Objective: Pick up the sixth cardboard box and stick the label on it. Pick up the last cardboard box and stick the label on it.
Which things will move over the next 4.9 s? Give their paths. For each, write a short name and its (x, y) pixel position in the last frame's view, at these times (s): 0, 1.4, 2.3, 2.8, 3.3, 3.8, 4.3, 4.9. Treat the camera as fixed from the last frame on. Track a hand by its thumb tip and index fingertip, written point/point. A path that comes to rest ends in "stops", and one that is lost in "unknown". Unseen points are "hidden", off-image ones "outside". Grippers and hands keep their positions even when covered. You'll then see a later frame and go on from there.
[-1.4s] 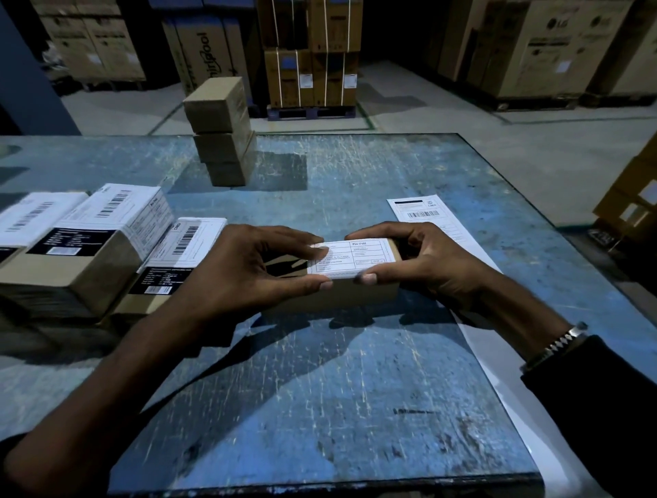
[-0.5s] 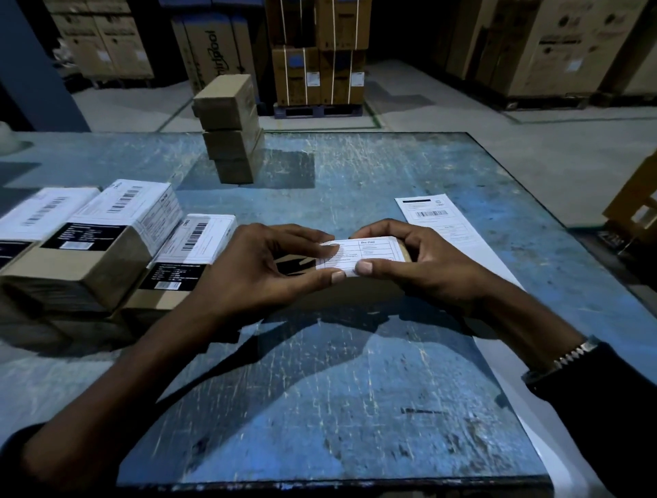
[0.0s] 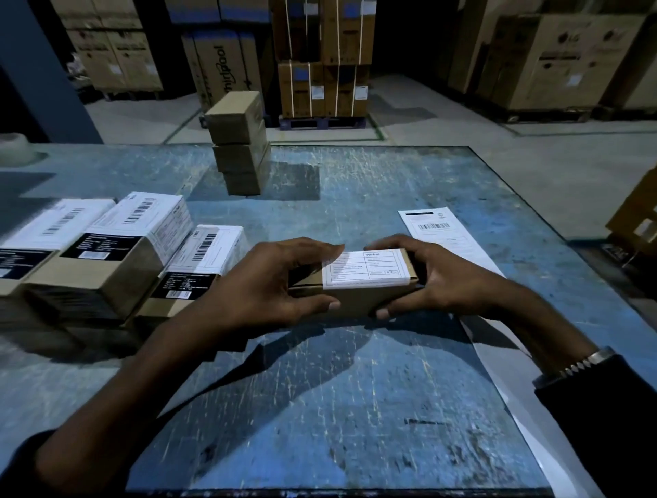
small cardboard box with white shipping label: (351, 283) (356, 243) (200, 250) (188, 255) (193, 250) (186, 252) stops
left hand: (336, 300)/(340, 247) (347, 274)/(304, 220) (227, 297)/(138, 274) (216, 280)/(131, 273) (215, 284)/(160, 249) (200, 280)/(158, 258) (209, 276)/(167, 251) (281, 154)/(239, 119)
right hand: (387, 319)/(368, 257) (386, 281)/(390, 201) (366, 280)/(366, 241) (366, 289)/(362, 253) (363, 293)/(359, 261) (364, 294)/(359, 265) (379, 263)/(376, 255) (389, 268)/(383, 259)

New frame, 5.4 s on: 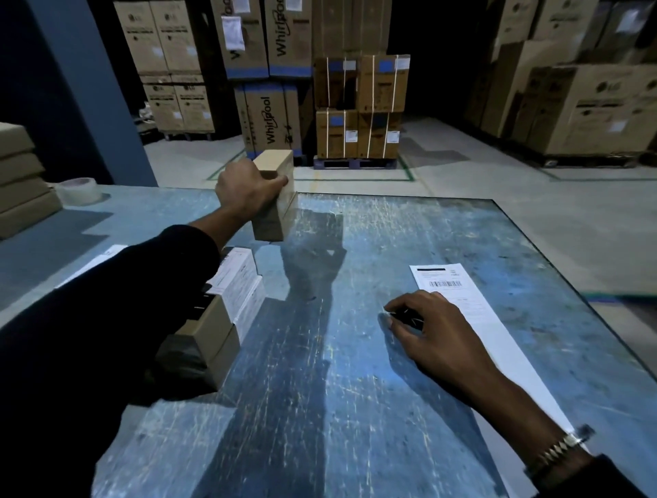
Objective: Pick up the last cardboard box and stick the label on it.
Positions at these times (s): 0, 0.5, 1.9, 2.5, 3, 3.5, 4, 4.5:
small cardboard box with black sticker: (271, 177) (354, 232) (372, 349) (371, 348) (360, 347) (350, 352) stops
white shipping label with barcode: (452, 295) (452, 295) (452, 295) (452, 295) (452, 295) (462, 324) (487, 425) (490, 447)
long white backing paper strip: (510, 370) (510, 370) (510, 370) (510, 370) (510, 370) (522, 450) outside outside
left hand: (287, 173)/(256, 182) (358, 206)/(331, 227) (348, 321)/(342, 304) (348, 371)/(356, 308) (362, 364)/(348, 306) (381, 370)/(374, 332) outside/(443, 490) outside/(454, 476)
right hand: (389, 316)/(388, 312) (390, 306)/(417, 262) (390, 331)/(403, 364) (406, 306)/(409, 309) (445, 299)/(450, 301) (463, 346)/(459, 344) (488, 490)/(482, 464) outside/(471, 485)

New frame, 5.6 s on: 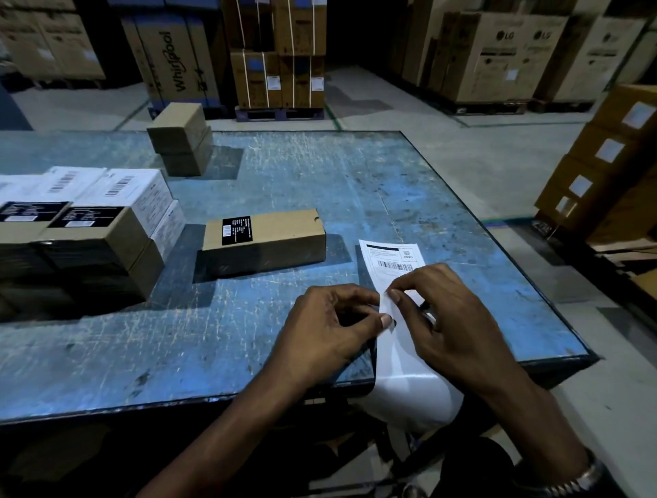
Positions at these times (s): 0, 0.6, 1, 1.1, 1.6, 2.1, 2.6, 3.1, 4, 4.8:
white shipping label with barcode: (398, 277) (399, 269) (415, 258) (415, 256) (428, 234) (461, 197) (464, 176) (367, 175) (273, 162) (298, 204)
long white backing paper strip: (406, 349) (419, 343) (425, 337) (427, 336) (427, 324) (425, 317) (427, 308) (419, 306) (397, 283) (397, 283)
left hand: (388, 316)/(381, 303) (386, 339)/(406, 322) (386, 338)/(394, 335) (384, 335)/(393, 329) (391, 332)/(412, 288) (393, 328)/(413, 287) (400, 302)/(407, 267) (395, 268)/(398, 234) (262, 149)/(281, 186) (293, 177)/(295, 203)
right hand: (399, 294)/(395, 294) (417, 256)/(416, 266) (425, 226)/(427, 238) (423, 223)/(426, 234) (447, 197)/(448, 212) (511, 162)/(503, 171) (494, 150)/(484, 161) (391, 147)/(386, 158) (321, 170)/(322, 171) (329, 161)/(331, 164)

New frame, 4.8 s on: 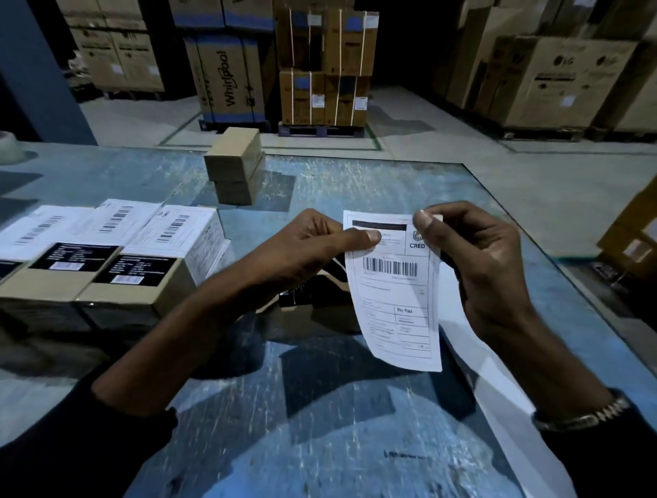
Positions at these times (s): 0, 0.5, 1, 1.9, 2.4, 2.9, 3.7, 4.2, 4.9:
white shipping label with barcode: (395, 290) (427, 263) (369, 302) (359, 302) (362, 303) (362, 304) (361, 307) (359, 307) (356, 303)
left hand: (373, 237)/(376, 270) (389, 293)/(394, 285) (340, 351)/(315, 330) (326, 347)/(291, 345) (326, 345)/(289, 343) (326, 345)/(289, 343) (327, 345)/(286, 349) (326, 346)/(289, 345) (291, 343)/(283, 347)
right hand: (420, 220)/(420, 223) (482, 199)/(480, 206) (382, 243)/(381, 241) (366, 251)/(369, 254) (368, 252)/(371, 255) (367, 254)/(370, 257) (365, 258)/(369, 260) (368, 254)/(372, 248) (363, 260)/(369, 245)

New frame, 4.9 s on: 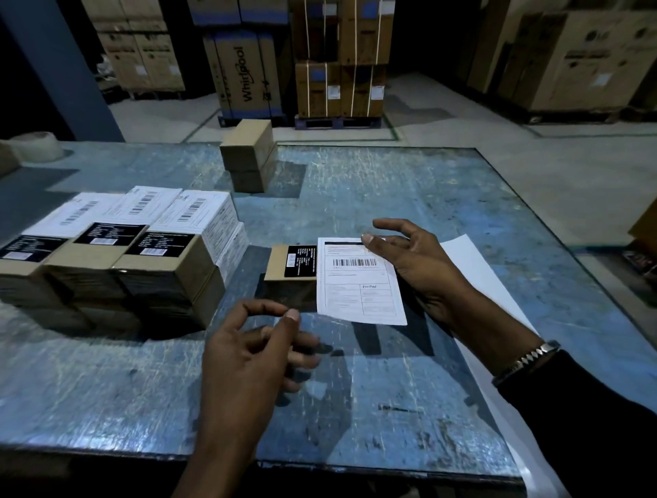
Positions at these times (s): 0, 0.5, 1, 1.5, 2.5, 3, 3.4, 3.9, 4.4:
left hand: (294, 308)/(287, 312) (342, 239)/(319, 216) (343, 239)/(307, 207) (333, 227)/(307, 207) (322, 236)/(308, 209) (316, 232)/(308, 208) (324, 237)/(310, 210) (325, 238)/(312, 210) (330, 238)/(310, 211)
right hand: (365, 239)/(372, 225) (380, 234)/(373, 220) (377, 238)/(373, 217) (382, 243)/(368, 224) (382, 269)/(377, 236) (382, 236)/(383, 218) (378, 243)/(385, 221) (373, 245)/(381, 221) (361, 248)/(376, 224)

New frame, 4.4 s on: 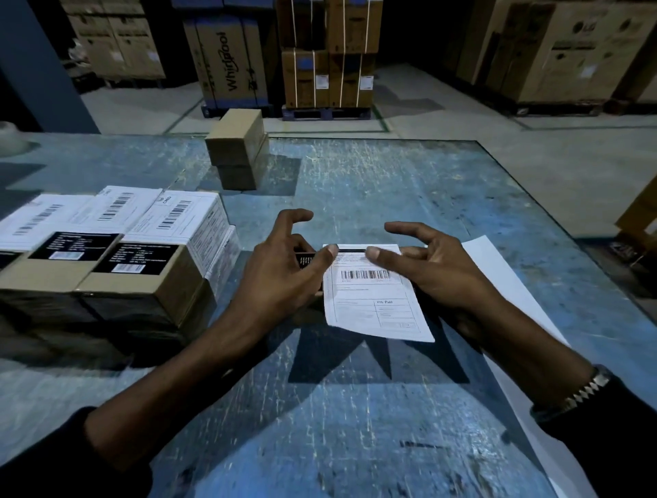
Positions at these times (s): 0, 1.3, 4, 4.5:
small cardboard box with black sticker: (339, 277) (338, 278) (382, 222) (375, 221)
white shipping label with barcode: (374, 292) (372, 291) (409, 261) (400, 261)
left hand: (335, 244)/(311, 212) (330, 224)/(305, 208) (346, 231)/(368, 187) unknown
right hand: (370, 255)/(383, 226) (387, 251)/(390, 227) (426, 189)/(426, 213) (447, 180)/(427, 211)

